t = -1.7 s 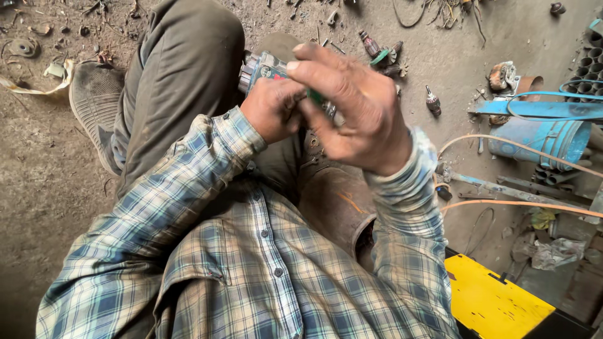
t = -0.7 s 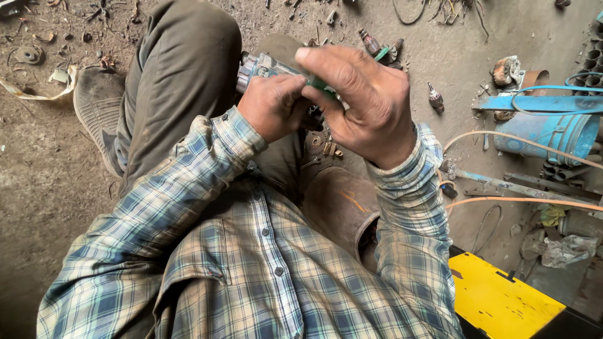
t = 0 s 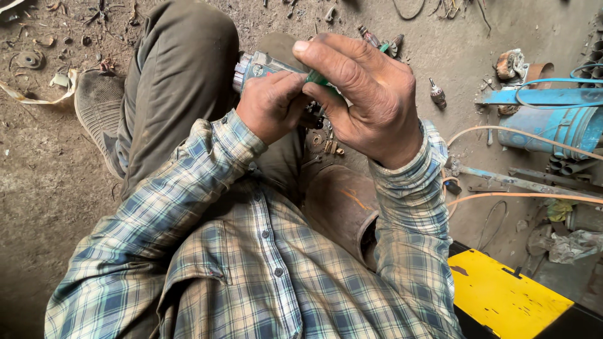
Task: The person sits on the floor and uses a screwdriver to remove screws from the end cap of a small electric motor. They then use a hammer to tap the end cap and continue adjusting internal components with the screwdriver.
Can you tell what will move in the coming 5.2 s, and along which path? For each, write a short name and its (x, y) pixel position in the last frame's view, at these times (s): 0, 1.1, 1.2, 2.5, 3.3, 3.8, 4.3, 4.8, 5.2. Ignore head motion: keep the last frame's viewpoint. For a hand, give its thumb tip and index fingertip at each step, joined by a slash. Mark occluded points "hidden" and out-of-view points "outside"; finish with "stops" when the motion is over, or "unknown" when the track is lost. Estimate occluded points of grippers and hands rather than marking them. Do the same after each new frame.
green-handled screwdriver: (318, 80) (312, 91) (310, 92) hidden (323, 92) (326, 94) (324, 92) stops
left hand: (307, 96)/(308, 85) (302, 101)/(305, 89) (301, 104)/(306, 91) (296, 106)/(298, 102) (297, 104)/(306, 94) (295, 107)/(306, 92) (295, 108)/(304, 91) (301, 107)/(305, 90) (295, 105)/(297, 91)
right hand: (302, 83)/(304, 50) (288, 94)/(286, 60) (283, 101)/(288, 65) (292, 99)/(290, 67) (311, 92)/(310, 66) (300, 86)/(312, 61) (297, 95)/(304, 64) (298, 100)/(304, 52) (296, 105)/(306, 48)

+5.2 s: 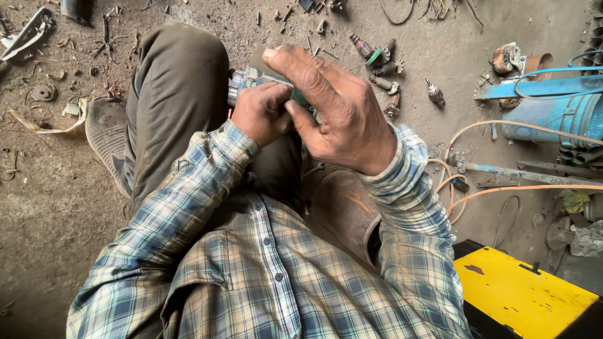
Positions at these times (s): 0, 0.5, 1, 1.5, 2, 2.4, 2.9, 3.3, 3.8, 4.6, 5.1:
small grey electric motor: (264, 83) (255, 84) (253, 84) (252, 84) (257, 83) (266, 83) (263, 82) (263, 81) (261, 80) (264, 79) (289, 98)
green-handled screwdriver: (300, 97) hidden hidden hidden (305, 95) (309, 88) (308, 86) (307, 84) (306, 82) (310, 92) (336, 76)
left hand: (289, 113)/(289, 100) (293, 109)/(291, 99) (287, 112)/(296, 105) (288, 112)/(286, 106) (294, 110)/(289, 100) (294, 107)/(303, 100) (294, 105)/(296, 101) (296, 106)/(295, 100) (294, 109)/(297, 98) (304, 107)/(301, 101) (307, 112)/(303, 86)
right hand: (280, 113)/(278, 60) (290, 90)/(278, 66) (286, 92)/(279, 69) (294, 99)/(278, 77) (296, 95)/(286, 65) (295, 87)/(291, 55) (288, 95)/(286, 57) (295, 91)/(289, 56) (293, 86)/(287, 49) (282, 103)/(283, 53) (304, 78)/(333, 22)

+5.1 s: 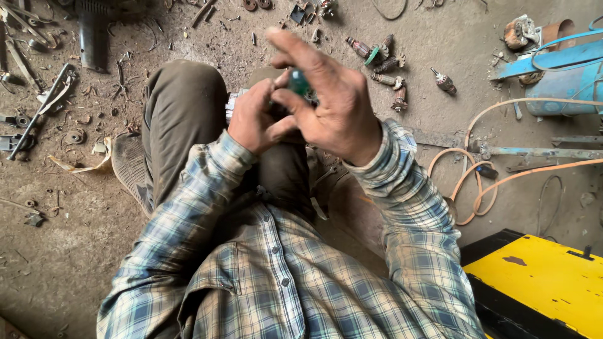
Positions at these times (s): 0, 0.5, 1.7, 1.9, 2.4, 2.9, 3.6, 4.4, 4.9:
small grey electric motor: (273, 108) (285, 111) (280, 158) (283, 163) (284, 120) (274, 129) (255, 117) (258, 113) (261, 111)
green-handled screwdriver: (298, 83) (366, 94) (320, 173) (321, 178) (325, 147) (350, 143) (267, 114) (261, 123) (268, 126)
left hand: (293, 118)/(284, 95) (285, 111)/(286, 103) (255, 187)/(275, 127) (259, 190)/(276, 133) (270, 134)/(280, 100) (257, 154)/(268, 93) (303, 133)/(303, 120) (288, 138)/(286, 135) (288, 145)/(286, 137)
right hand: (271, 89)/(280, 34) (379, 85)/(418, 40) (304, 178)/(301, 141) (320, 176)/(307, 157) (301, 166)/(318, 113) (330, 146)/(346, 105) (272, 130)/(265, 78) (250, 145)/(244, 116) (252, 150)/(254, 127)

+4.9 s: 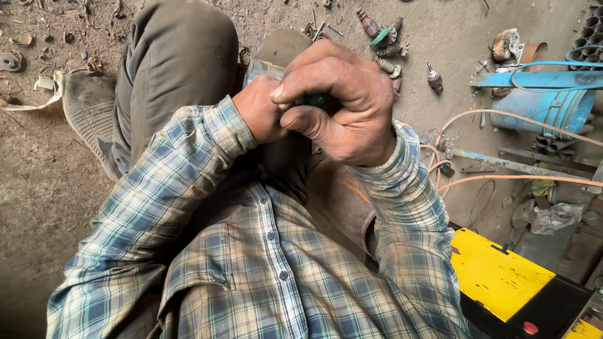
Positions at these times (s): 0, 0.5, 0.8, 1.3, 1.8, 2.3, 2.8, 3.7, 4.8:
small grey electric motor: (268, 75) (275, 77) (276, 78) (270, 79) (263, 72) (259, 73) (255, 72) (278, 88) (286, 89)
left hand: (291, 120)/(292, 111) (300, 111)/(313, 102) (302, 113)/(311, 105) (292, 115)/(298, 105) (294, 100)/(301, 96) (294, 99)/(298, 91) (289, 103)/(287, 99) (298, 96)/(297, 89) (304, 85)/(307, 78)
right hand: (291, 126)/(291, 96) (334, 82)/(318, 94) (354, 94)/(339, 115) (318, 125)/(307, 122) (334, 69)/(307, 79) (333, 65)/(303, 74) (314, 63)/(300, 83) (310, 59)/(289, 74) (309, 64)/(309, 30)

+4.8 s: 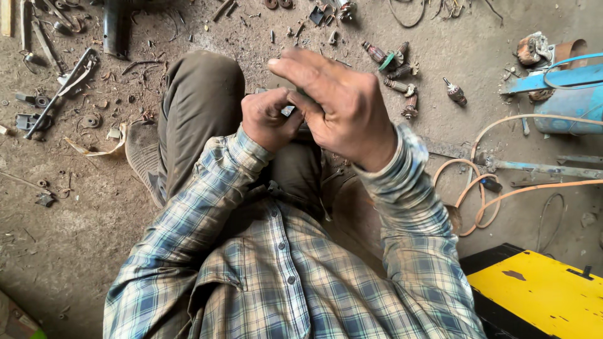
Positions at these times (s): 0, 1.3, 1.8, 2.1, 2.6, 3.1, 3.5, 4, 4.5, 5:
small grey electric motor: (285, 111) (292, 117) (290, 119) (286, 105) (297, 120) (291, 121) (295, 129) (305, 138) (304, 133) (300, 127)
green-handled screwdriver: hidden hidden hidden (308, 108) (348, 108) (354, 121) (334, 140) (362, 162) (352, 159) (347, 147)
left hand: (301, 106)/(301, 100) (299, 124)/(309, 116) (303, 118)/(303, 108) (300, 125)/(308, 111) (295, 118)/(305, 90) (282, 81)/(265, 51) (276, 151)/(288, 83) (293, 160)/(288, 99) (292, 152)/(286, 106) (283, 147)/(280, 102)
right hand: (288, 87)/(278, 60) (287, 115)/(269, 75) (283, 109)/(270, 76) (293, 120)/(290, 70) (332, 115)/(353, 59) (328, 134)/(349, 91) (310, 155)/(328, 105) (320, 175)/(377, 123) (323, 159)/(339, 141) (324, 147)/(340, 130)

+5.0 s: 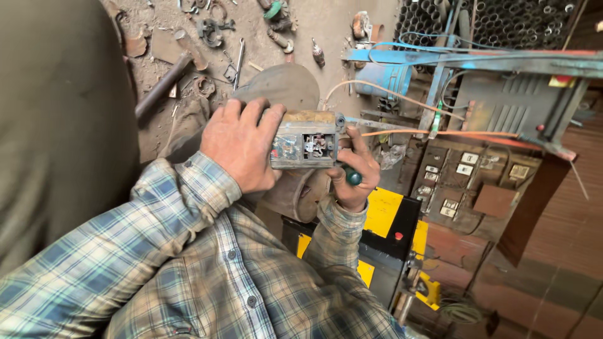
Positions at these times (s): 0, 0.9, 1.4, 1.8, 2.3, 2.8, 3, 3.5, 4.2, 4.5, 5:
green-handled screwdriver: (351, 175) (392, 177) (383, 173) (365, 157) (335, 166) (409, 181) (408, 181) (374, 179) (369, 173) (372, 155) (374, 166)
right hand: (327, 170)/(336, 150) (433, 207)/(418, 188) (403, 189)/(404, 178) (393, 164)/(387, 159) (359, 157)/(344, 157) (494, 219)/(474, 193) (523, 246)/(457, 201) (412, 191)/(350, 199) (432, 223)/(360, 208) (444, 173)/(366, 173) (387, 186)/(341, 155)

